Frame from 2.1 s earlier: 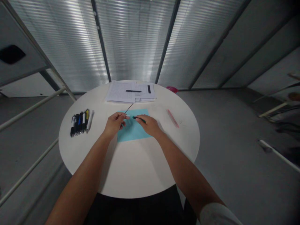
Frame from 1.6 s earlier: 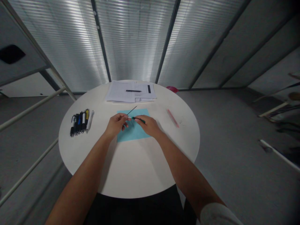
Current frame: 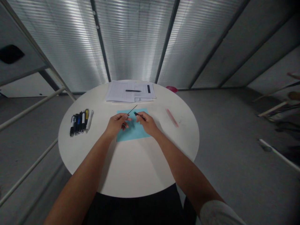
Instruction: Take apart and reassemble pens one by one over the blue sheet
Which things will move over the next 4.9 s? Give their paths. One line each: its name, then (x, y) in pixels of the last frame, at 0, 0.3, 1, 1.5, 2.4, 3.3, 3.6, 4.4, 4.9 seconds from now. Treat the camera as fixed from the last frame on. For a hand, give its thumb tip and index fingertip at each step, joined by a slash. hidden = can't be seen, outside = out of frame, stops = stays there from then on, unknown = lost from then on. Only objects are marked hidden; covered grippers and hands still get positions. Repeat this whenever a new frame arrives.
green and black pen: (141, 116) (151, 114) (145, 114) (144, 116) (144, 118) (138, 123) (138, 123) (136, 122) (137, 121)
left hand: (129, 115)/(129, 117) (128, 116)/(129, 118) (126, 116)/(126, 116) (124, 114)/(124, 115) (124, 114)/(124, 116) (132, 122)/(133, 124) (132, 121)/(132, 128) (134, 124)/(131, 120) (131, 119)/(128, 120)
right hand: (137, 117)/(136, 117) (153, 106)/(148, 108) (142, 115)/(140, 111) (142, 116)/(138, 112) (141, 119)/(136, 115) (135, 125)/(135, 122) (135, 124)/(134, 123) (136, 124)/(134, 122) (136, 122)/(132, 121)

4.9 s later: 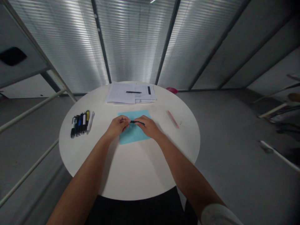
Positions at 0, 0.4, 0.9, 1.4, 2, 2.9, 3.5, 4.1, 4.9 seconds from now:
green and black pen: (137, 122) (136, 122) (136, 121) (135, 121) (134, 117) (135, 116) (136, 115) (141, 116) (150, 119)
left hand: (131, 121)/(129, 122) (131, 121)/(129, 120) (129, 118)/(127, 117) (126, 117)/(125, 117) (124, 116)/(123, 116) (125, 117)/(123, 117) (125, 116)/(124, 118) (132, 124)/(130, 122) (125, 125)/(127, 123)
right hand: (136, 124)/(133, 122) (136, 124)/(135, 122) (137, 123)/(135, 122) (138, 121)/(137, 121) (139, 118)/(141, 116) (143, 113)/(141, 114) (144, 112)/(145, 113) (151, 108)/(143, 113) (156, 106)/(152, 112)

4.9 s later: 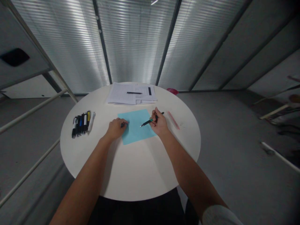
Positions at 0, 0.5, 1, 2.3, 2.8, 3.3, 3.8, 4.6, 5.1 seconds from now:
green and black pen: (151, 120) (151, 116) hidden (152, 115) (151, 118) (149, 118) (153, 117) (160, 114) (163, 114)
right hand: (158, 107)/(153, 113) (145, 115)/(146, 115) unknown

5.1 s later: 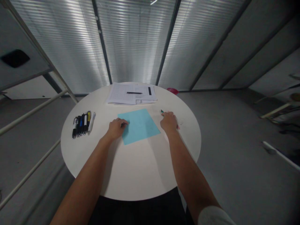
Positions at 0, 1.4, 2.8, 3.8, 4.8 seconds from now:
green and black pen: (163, 114) (167, 113) (170, 117) stops
white pen with black grip and clip: (85, 122) (85, 122) hidden hidden (122, 113)
left hand: (125, 125)/(128, 124) (125, 125)/(127, 124) (96, 121)/(93, 118) (93, 123)/(90, 119) (118, 118)/(121, 116)
right hand: (165, 119)/(162, 115) (168, 115)/(166, 112) (148, 120)/(144, 120) (148, 120)/(144, 120) (147, 117)/(144, 115)

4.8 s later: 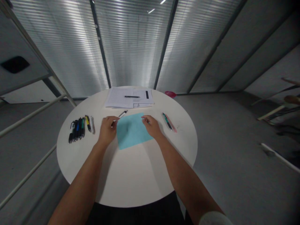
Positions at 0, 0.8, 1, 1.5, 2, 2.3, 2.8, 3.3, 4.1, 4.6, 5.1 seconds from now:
white pen with black grip and clip: (120, 117) (133, 119) stops
left hand: (115, 122)/(118, 120) (122, 121)/(123, 122) stops

